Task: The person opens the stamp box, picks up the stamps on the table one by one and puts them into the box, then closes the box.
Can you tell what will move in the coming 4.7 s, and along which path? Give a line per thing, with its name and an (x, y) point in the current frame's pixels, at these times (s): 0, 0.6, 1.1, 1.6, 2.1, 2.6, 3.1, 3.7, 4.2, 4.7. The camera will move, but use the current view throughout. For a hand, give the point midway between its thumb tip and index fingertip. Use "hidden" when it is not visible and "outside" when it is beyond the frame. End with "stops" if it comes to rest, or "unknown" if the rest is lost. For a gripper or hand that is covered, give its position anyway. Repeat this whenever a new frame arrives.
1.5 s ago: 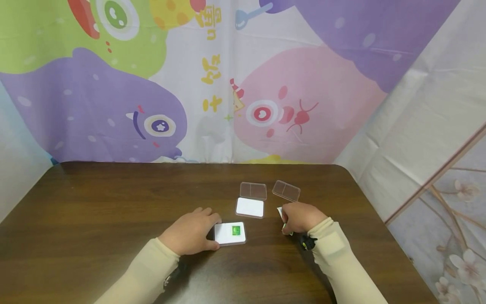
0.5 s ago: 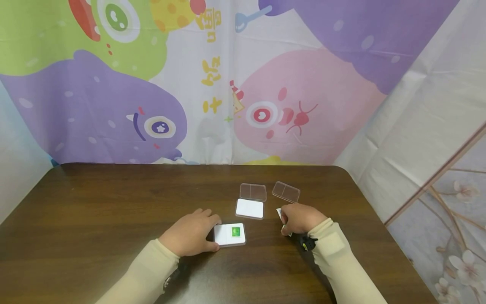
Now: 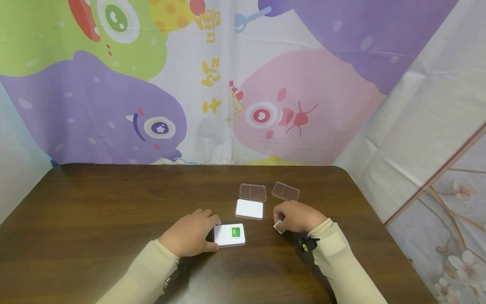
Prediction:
green stamp: (279, 226) (276, 224) (276, 225) (271, 214) (239, 222) (221, 233) stops
right hand: (275, 222) (272, 219) (273, 221) (267, 210) (238, 219) (220, 230) (221, 228) (222, 231) (235, 225) (239, 230)

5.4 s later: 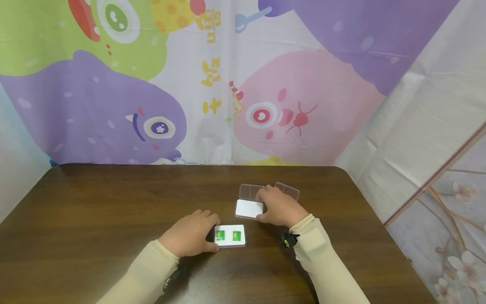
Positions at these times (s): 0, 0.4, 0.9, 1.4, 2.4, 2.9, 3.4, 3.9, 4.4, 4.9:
white stamp box: (229, 236) (229, 236) (229, 236) (229, 235) (221, 229) (208, 214) (199, 205) stops
white stamp box: (249, 209) (249, 210) (249, 209) (248, 209) (248, 214) (247, 219) (235, 227) (233, 230) stops
green stamp: (220, 236) (220, 236) (220, 236) (220, 235) (212, 230) (198, 216) (189, 207) stops
green stamp: (236, 236) (236, 236) (236, 236) (236, 236) (227, 229) (213, 213) (203, 204) stops
left hand: (217, 234) (217, 234) (217, 234) (222, 232) (218, 227) (206, 213) (197, 204) (225, 225) (221, 229) (220, 229)
right hand: (254, 207) (252, 208) (251, 208) (252, 208) (254, 213) (251, 217) (240, 225) (238, 227) (237, 227) (272, 204)

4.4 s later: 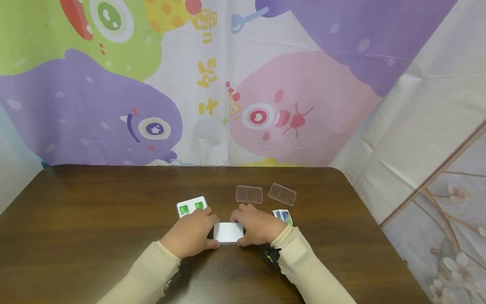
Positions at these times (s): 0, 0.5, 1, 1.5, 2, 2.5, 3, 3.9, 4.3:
blue landscape stamp: (285, 217) (285, 217) (280, 217) (278, 217) (266, 215) (265, 216) (263, 213) (263, 197) (258, 214)
right hand: (233, 230) (268, 206) (275, 212) (274, 214) (262, 214) (260, 216) (258, 214) (257, 197) (254, 210)

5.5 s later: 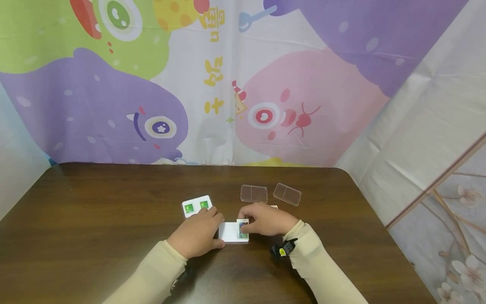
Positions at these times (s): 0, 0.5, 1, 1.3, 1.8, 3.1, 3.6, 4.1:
blue landscape stamp: (274, 207) (274, 207) (274, 207) (274, 207) (274, 207) (273, 213) (272, 215) (271, 217)
right hand: (240, 225) (238, 222) (240, 227) (240, 228) (239, 227) (268, 210) (269, 212) (268, 216)

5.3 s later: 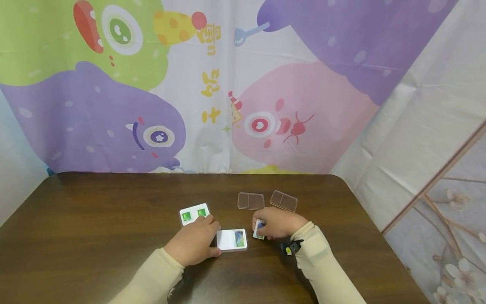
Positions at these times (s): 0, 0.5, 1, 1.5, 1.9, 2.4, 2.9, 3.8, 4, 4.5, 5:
blue landscape stamp: (259, 229) (254, 224) (253, 222) (254, 221) (252, 219) (249, 215) (242, 214) (226, 237) stops
right hand: (253, 227) (249, 222) (246, 222) (248, 220) (248, 218) (246, 216) (240, 212) (225, 234) stops

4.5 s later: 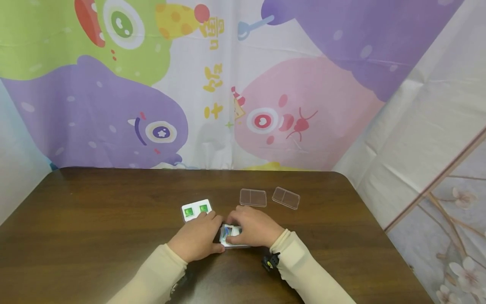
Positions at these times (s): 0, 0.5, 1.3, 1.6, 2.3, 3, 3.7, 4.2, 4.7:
clear plastic lid: (253, 198) (253, 198) (253, 198) (253, 198) (253, 198) (253, 198) (253, 207) (252, 209) (253, 213)
right hand: (226, 228) (226, 231) (227, 232) (227, 231) (241, 211) (255, 208) (255, 208) (255, 210) (255, 213)

